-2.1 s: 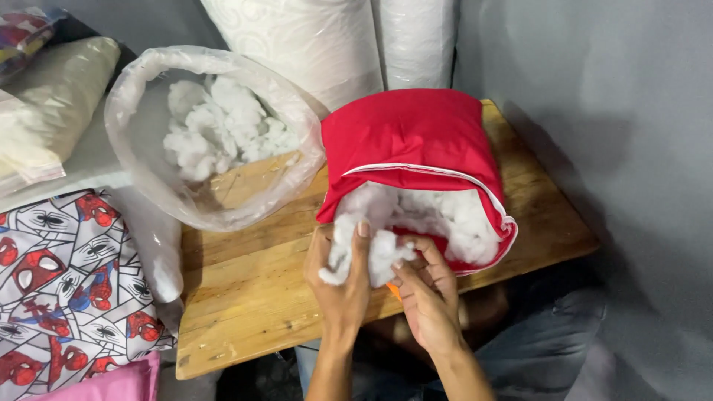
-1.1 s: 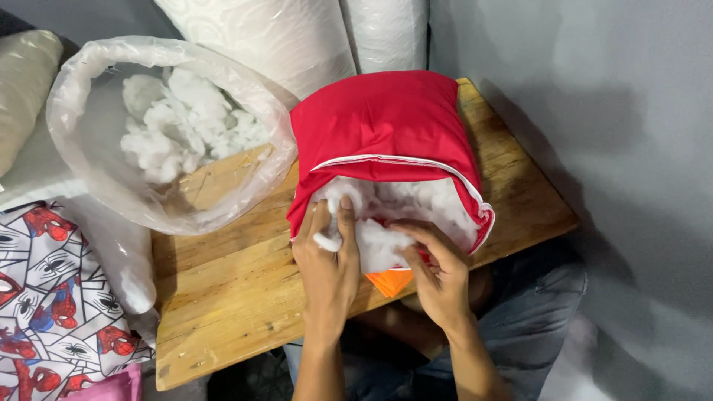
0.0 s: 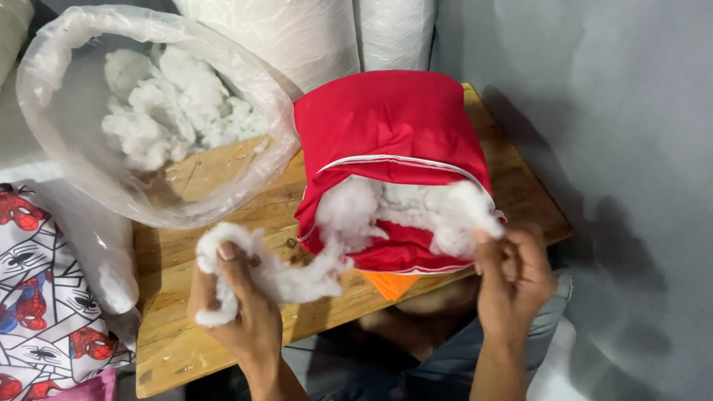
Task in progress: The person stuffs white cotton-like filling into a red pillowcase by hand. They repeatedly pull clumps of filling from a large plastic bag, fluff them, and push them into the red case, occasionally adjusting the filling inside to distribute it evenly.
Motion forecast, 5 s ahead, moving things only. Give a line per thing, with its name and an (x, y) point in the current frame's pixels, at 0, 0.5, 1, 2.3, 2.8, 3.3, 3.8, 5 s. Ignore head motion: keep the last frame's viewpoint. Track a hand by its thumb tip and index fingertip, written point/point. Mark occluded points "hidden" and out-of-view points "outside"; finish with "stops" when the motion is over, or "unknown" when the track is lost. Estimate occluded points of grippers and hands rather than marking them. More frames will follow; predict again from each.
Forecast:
clump of white filling: (256, 267) (287, 263) (345, 234) (317, 228) (358, 227) (381, 212) (391, 214) (333, 219)
left hand: (224, 247)/(242, 246) (259, 234)/(278, 240) (331, 211)/(336, 220) (311, 211)/(327, 223) (353, 205)/(368, 217) (384, 200)/(385, 217) (415, 214)/(408, 211) (346, 214)/(332, 212)
right hand: (481, 237)/(492, 235) (411, 222)/(417, 224) (391, 266)/(393, 254) (384, 277)/(389, 244) (404, 258)/(411, 255) (410, 253)/(427, 233) (410, 253)/(409, 247) (424, 232)/(434, 205)

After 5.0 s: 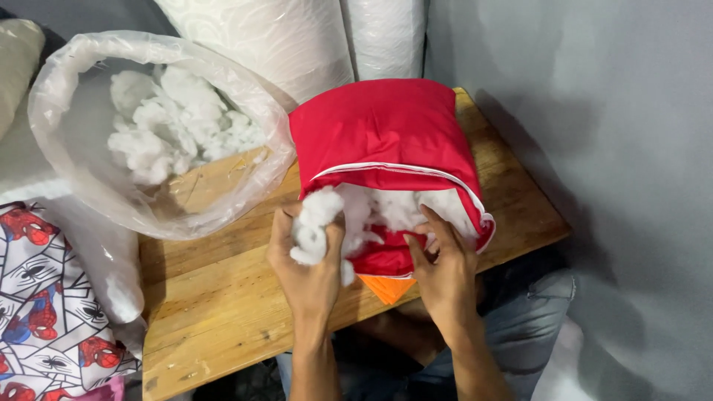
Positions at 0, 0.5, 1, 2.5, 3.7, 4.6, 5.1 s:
clump of white filling: (319, 225) (355, 219) (310, 217) (311, 229) (363, 234) (313, 248) (342, 245)
left hand: (332, 220)/(318, 219) (365, 208)/(354, 203) (330, 199)/(315, 200) (302, 220)/(312, 217) (364, 222)/(369, 251) (296, 236)/(315, 239) (340, 225)/(346, 252)
right hand: (412, 236)/(421, 209) (374, 276)/(384, 248) (434, 255)/(433, 244) (495, 269)/(511, 271) (412, 246)/(414, 236) (385, 208)/(391, 182) (392, 238)/(396, 212)

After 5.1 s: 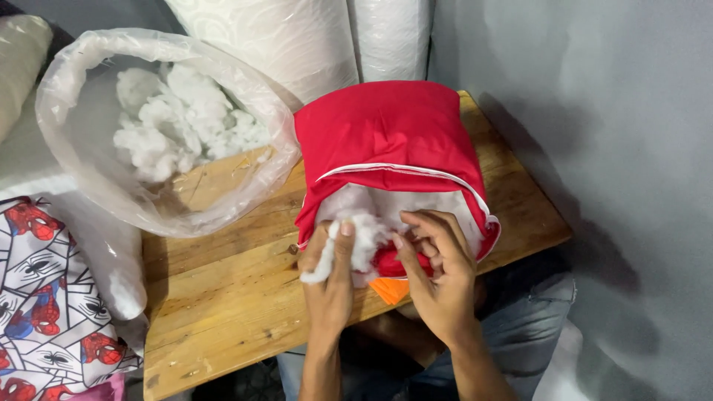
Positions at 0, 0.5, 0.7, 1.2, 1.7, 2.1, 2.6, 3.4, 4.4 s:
clump of white filling: (348, 245) (364, 246) (358, 241) (322, 236) (330, 236) (339, 236) (344, 236) (374, 244) (369, 248)
left hand: (346, 226)/(352, 252) (360, 228)/(369, 247) (346, 223)/(353, 245) (309, 231)/(322, 240) (321, 230)/(329, 244) (331, 228)/(336, 252) (338, 227)/(343, 251) (386, 237)/(390, 228) (371, 232)/(376, 221)
right hand: (397, 239)/(402, 213) (400, 250)/(406, 242) (411, 247)/(418, 238) (445, 211)/(440, 203) (447, 231)/(435, 225) (432, 273)/(410, 255) (418, 251)/(403, 234) (419, 247)/(424, 231) (408, 246)/(413, 227)

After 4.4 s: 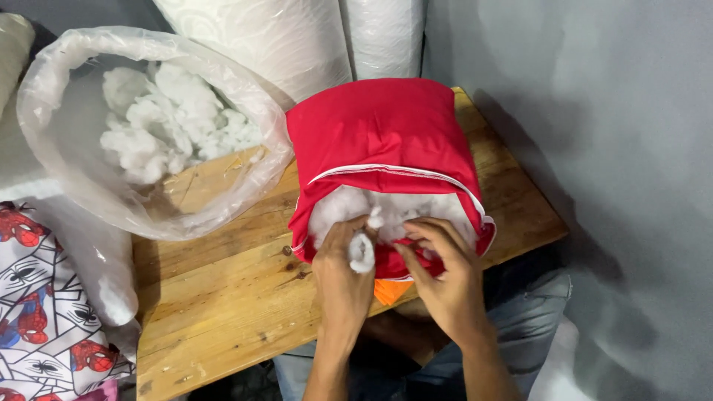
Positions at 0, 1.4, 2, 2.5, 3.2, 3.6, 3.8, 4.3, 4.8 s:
clump of white filling: (362, 247) (348, 254) (389, 241) (371, 258) (343, 255) (355, 254) (335, 255) (351, 256) (388, 252)
left hand: (364, 232)/(369, 220) (356, 241)/(359, 228) (386, 248)/(394, 213) (372, 256)/(385, 222) (352, 229)/(357, 222) (370, 230)/(380, 233) (350, 229)/(363, 236) (367, 231)/(384, 260) (406, 258)/(400, 239)
right hand: (402, 245)/(407, 226) (397, 212)/(384, 189) (421, 235)/(411, 225) (409, 212)/(405, 203) (408, 221)/(390, 207) (390, 254)/(390, 246) (413, 235)/(418, 225) (415, 238)/(405, 228) (403, 243)/(400, 229)

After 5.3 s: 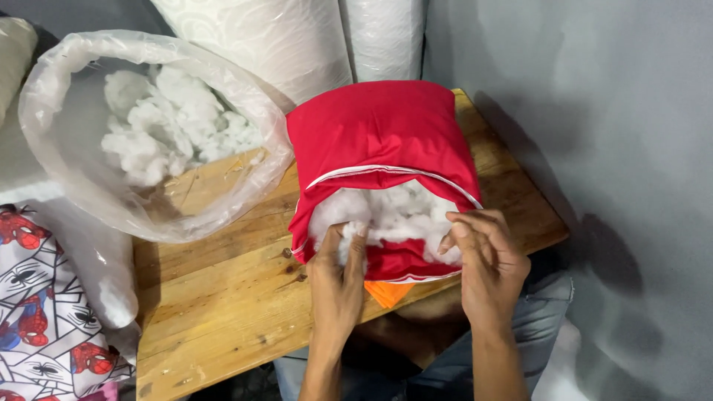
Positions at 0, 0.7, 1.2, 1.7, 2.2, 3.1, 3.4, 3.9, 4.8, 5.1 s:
clump of white filling: (352, 238) (378, 251) (336, 241) (386, 249) (403, 260) (345, 255) (368, 258) (390, 253) (465, 249) (448, 246)
left hand: (361, 231)/(365, 236) (385, 246)/(385, 246) (346, 234)/(346, 225) (405, 251)/(382, 235) (409, 265)/(415, 240) (358, 235)/(364, 235) (357, 260)/(384, 222) (394, 250)/(387, 236) (383, 254)/(387, 223) (367, 253)/(375, 237)
right hand: (452, 229)/(449, 217) (400, 263)/(396, 245) (452, 252)/(451, 238) (434, 230)/(426, 200) (430, 251)/(418, 238) (437, 260)/(419, 235) (456, 254)/(435, 240) (410, 266)/(414, 250) (462, 253)/(475, 241) (452, 253)/(467, 246)

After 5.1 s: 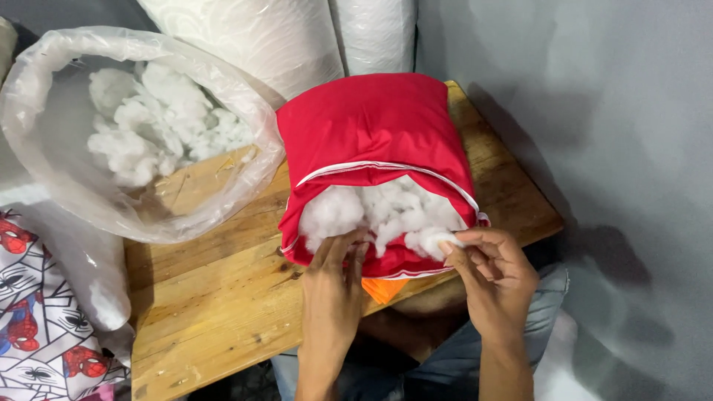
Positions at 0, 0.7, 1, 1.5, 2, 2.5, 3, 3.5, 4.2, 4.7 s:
clump of white filling: (440, 242) (396, 227) hidden hidden hidden hidden hidden hidden hidden hidden
clump of white filling: hidden hidden hidden hidden hidden (104, 162) (137, 138) (150, 152) (239, 268) (239, 285)
left hand: (359, 250)/(367, 233) (360, 247)/(356, 230) (315, 254)/(306, 244) (263, 258)/(256, 254) (253, 258)/(247, 253) (174, 185)/(173, 172) (183, 158)/(139, 140) (167, 168)/(153, 151) (258, 279)/(237, 238) (287, 242)/(282, 223)
right hand: (444, 248)/(460, 241) (410, 236)/(419, 227) (372, 207)/(367, 202) (367, 246)/(363, 240) (369, 234)/(363, 226) (365, 276)/(363, 275) (282, 333)/(272, 332) (289, 331)/(281, 334) (288, 339)/(283, 336) (286, 338)/(280, 336)

